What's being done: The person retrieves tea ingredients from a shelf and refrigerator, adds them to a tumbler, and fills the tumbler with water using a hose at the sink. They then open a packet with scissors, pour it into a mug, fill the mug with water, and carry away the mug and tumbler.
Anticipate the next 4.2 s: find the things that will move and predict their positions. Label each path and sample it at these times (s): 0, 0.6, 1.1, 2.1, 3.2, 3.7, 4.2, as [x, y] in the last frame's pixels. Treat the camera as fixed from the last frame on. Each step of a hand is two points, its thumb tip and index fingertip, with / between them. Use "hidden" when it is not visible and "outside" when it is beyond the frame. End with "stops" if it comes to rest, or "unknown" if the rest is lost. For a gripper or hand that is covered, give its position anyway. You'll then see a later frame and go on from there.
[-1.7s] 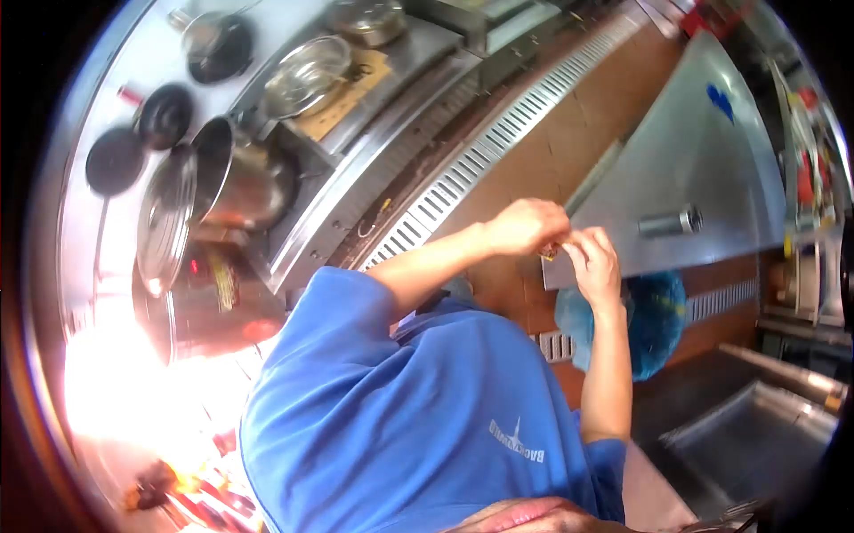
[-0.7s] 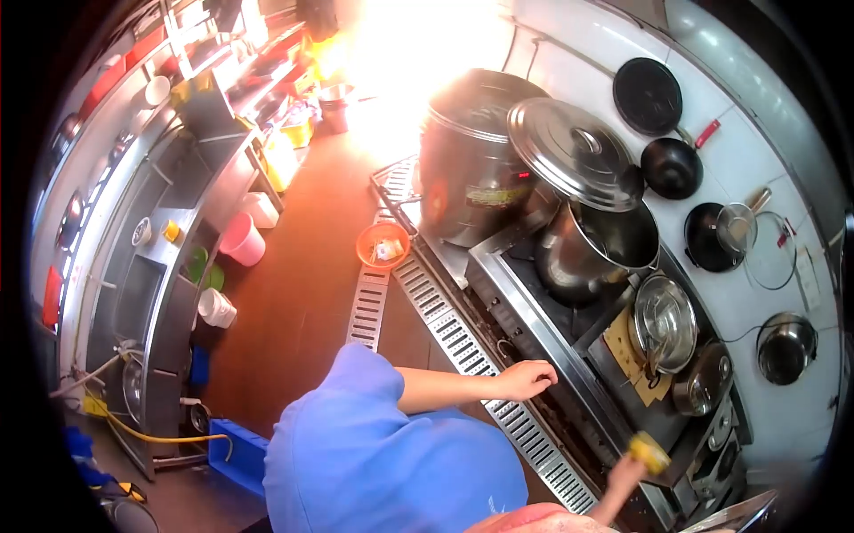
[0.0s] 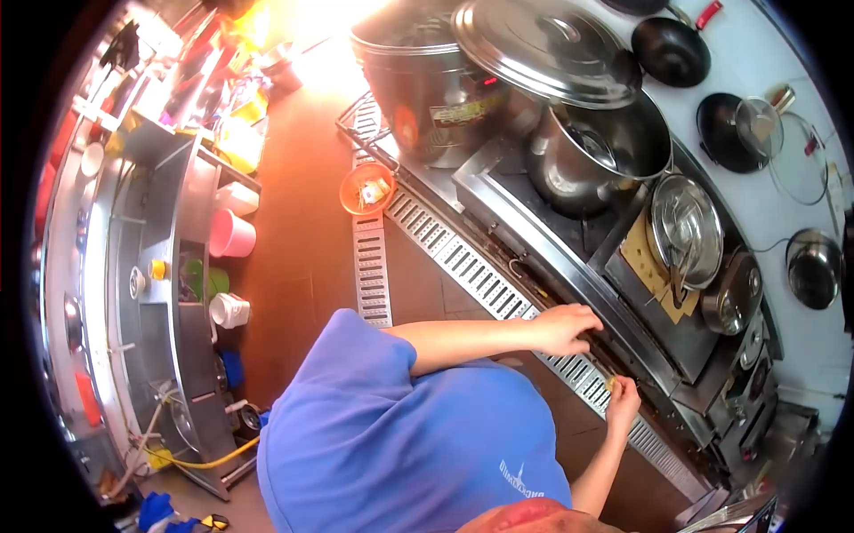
yellow sachet packet: [612, 385] [600, 295] [593, 296] [572, 469] outside outside [547, 482]
black-handled scissors: hidden hidden [672, 296] [523, 512] outside outside [524, 501]
left hand: [583, 346]/[597, 328] [595, 311]/[593, 301] [587, 308]/[585, 301] [571, 478]/[568, 477] outside outside [528, 486]/[539, 484]
right hand: [619, 381]/[619, 379] [658, 313]/[655, 314] [673, 291]/[677, 298] [492, 502]/[499, 507] outside [378, 532]/[374, 532] [501, 498]/[507, 498]

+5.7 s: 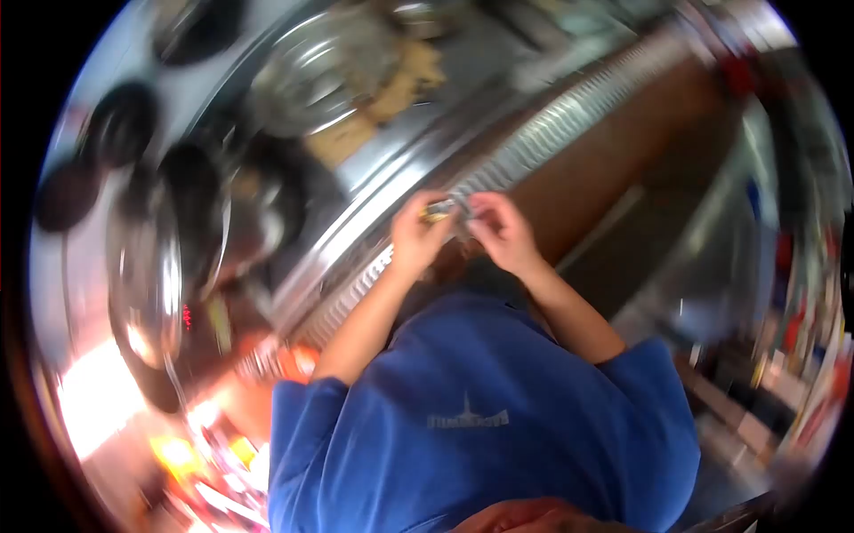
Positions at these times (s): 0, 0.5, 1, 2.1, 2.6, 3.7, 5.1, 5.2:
yellow sachet packet: [440, 211] [593, 358] [630, 357] [614, 375] hidden hidden hidden hidden
left hand: [453, 210]/[447, 198] [588, 362]/[589, 358] [627, 362]/[631, 359] [543, 401]/[548, 400] [454, 526]/[455, 523] outside outside outside
right hand: [471, 224]/[474, 200] [553, 394]/[565, 389] [447, 457]/[446, 456] [376, 444]/[376, 439] [385, 490]/[383, 486] [311, 496]/[311, 492] outside outside

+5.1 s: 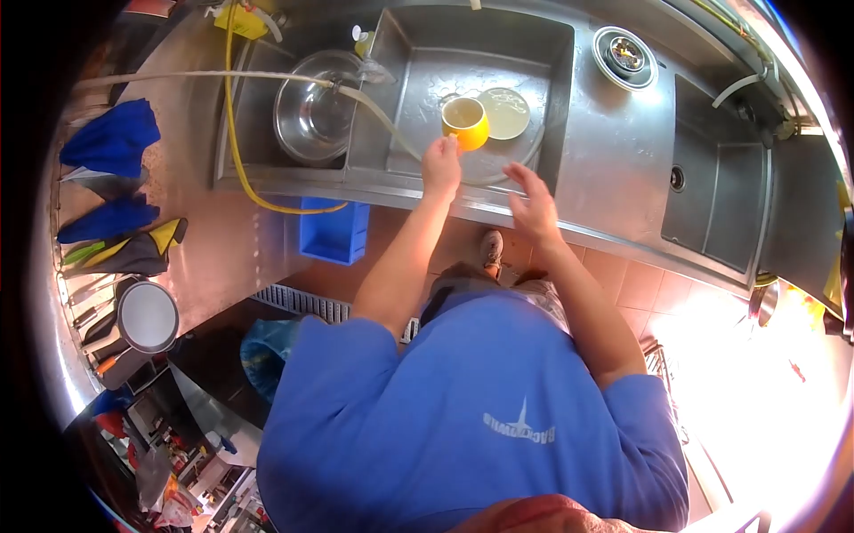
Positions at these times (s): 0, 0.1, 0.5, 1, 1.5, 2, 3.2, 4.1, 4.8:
yellow mug: [464, 123] [453, 124] [450, 122] [458, 126] [450, 128] [448, 124] [510, 126] [644, 181] [645, 172]
left hand: [451, 138]/[457, 151] [439, 135]/[445, 146] [438, 134]/[443, 142] [443, 132]/[448, 143] [436, 139]/[439, 146] [433, 136]/[435, 143] [468, 132]/[472, 131] [590, 152]/[583, 147] [594, 151]/[585, 150]
right hand: [517, 194]/[516, 165] [550, 210]/[551, 182] [625, 276]/[632, 260] [629, 315]/[636, 303] [616, 338]/[622, 331] [602, 354]/[605, 350] [594, 369]/[594, 365] [635, 410]/[636, 406] [679, 383]/[677, 381]

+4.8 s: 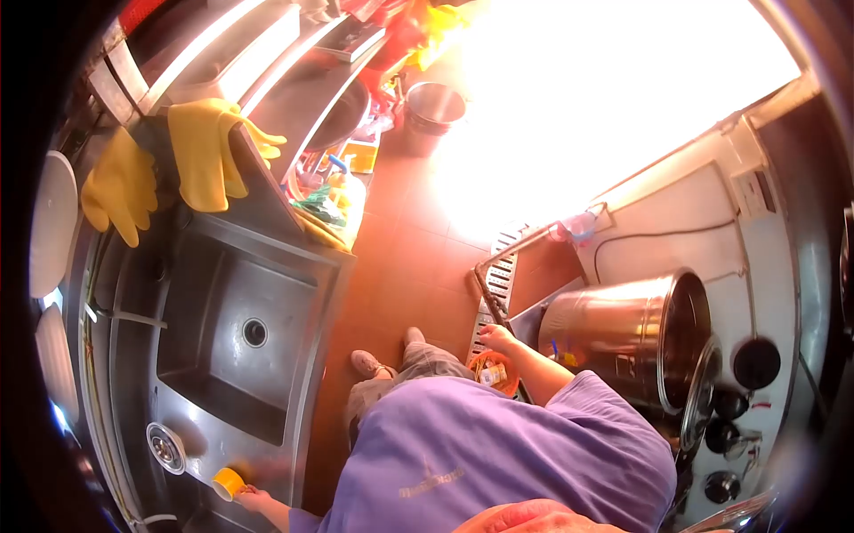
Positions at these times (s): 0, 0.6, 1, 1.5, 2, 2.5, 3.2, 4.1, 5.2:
yellow mug: [228, 484] [463, 532] outside outside [568, 532] outside outside stops
left hand: [232, 491]/[235, 488] outside outside outside [566, 532]/[561, 532] outside outside outside [572, 526]/[570, 525]
right hand: [479, 340]/[480, 335] [393, 280]/[391, 277] [366, 407]/[367, 408] [374, 517]/[375, 516] outside outside outside outside outside

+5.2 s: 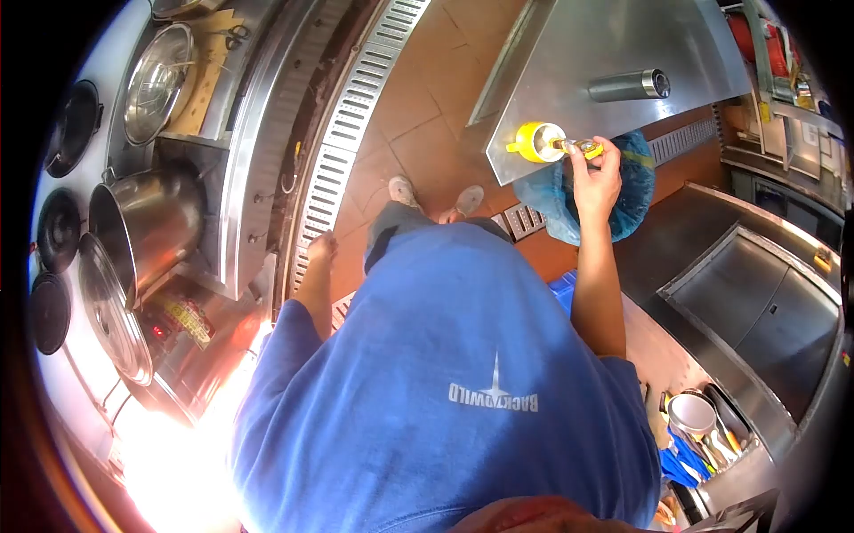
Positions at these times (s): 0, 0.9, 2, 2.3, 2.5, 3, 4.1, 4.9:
yellow sachet packet: [578, 148] [574, 150] [583, 149] [582, 147] [580, 148] [573, 155] [625, 224] hidden
yellow mug: [538, 141] [538, 141] [538, 141] [538, 141] [538, 141] [538, 141] [543, 149] [491, 472]
left hand: [329, 230]/[331, 234] [324, 219]/[326, 221] [328, 214]/[330, 217] [340, 223]/[340, 224] [353, 227]/[352, 228] [402, 195]/[397, 193] [521, 162]/[519, 162] [488, 468]/[485, 461]
right hand: [574, 150]/[595, 140] [571, 149]/[593, 144] [592, 147]/[604, 152] [588, 149]/[604, 147] [582, 155]/[597, 143] [576, 168]/[583, 148] [619, 264]/[613, 256] [485, 469]/[483, 463]

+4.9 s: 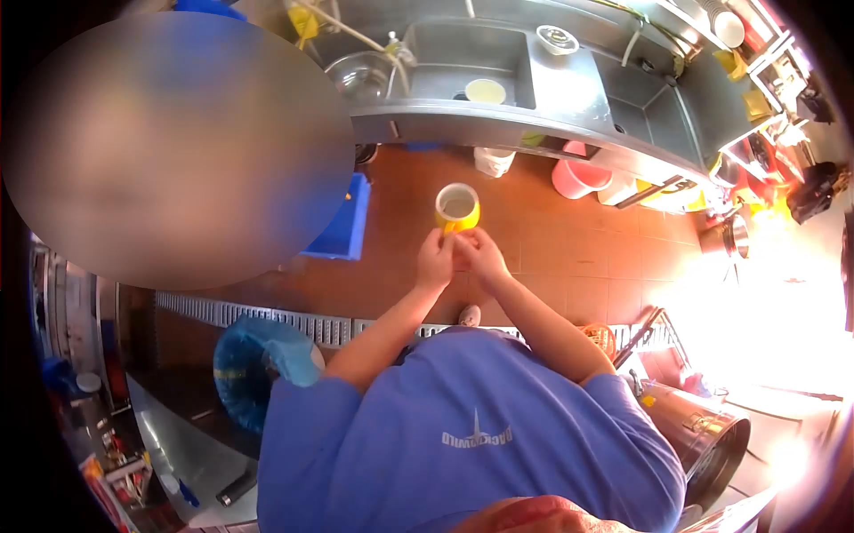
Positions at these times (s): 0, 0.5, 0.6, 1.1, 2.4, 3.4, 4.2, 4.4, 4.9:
yellow mug: [456, 208] [532, 101] [533, 88] [561, 80] stops
white water hose: [367, 43] [367, 43] [367, 43] [392, 74] [393, 74] [383, 40] [408, 55] [401, 39] [425, 44]
left hand: [450, 235]/[450, 242] [524, 117]/[527, 115] [524, 102]/[528, 98] [487, 116]/[484, 118] [504, 127]/[495, 124] outside outside [360, 24]/[362, 26] [518, 78]/[521, 70]
right hand: [455, 240]/[456, 239] [533, 115]/[531, 118] [537, 105]/[534, 106] [556, 83]/[555, 86] [547, 153]/[548, 156] [497, 60]/[494, 66] [499, 73]/[501, 75] [497, 53]/[496, 61] [548, 62]/[542, 69]

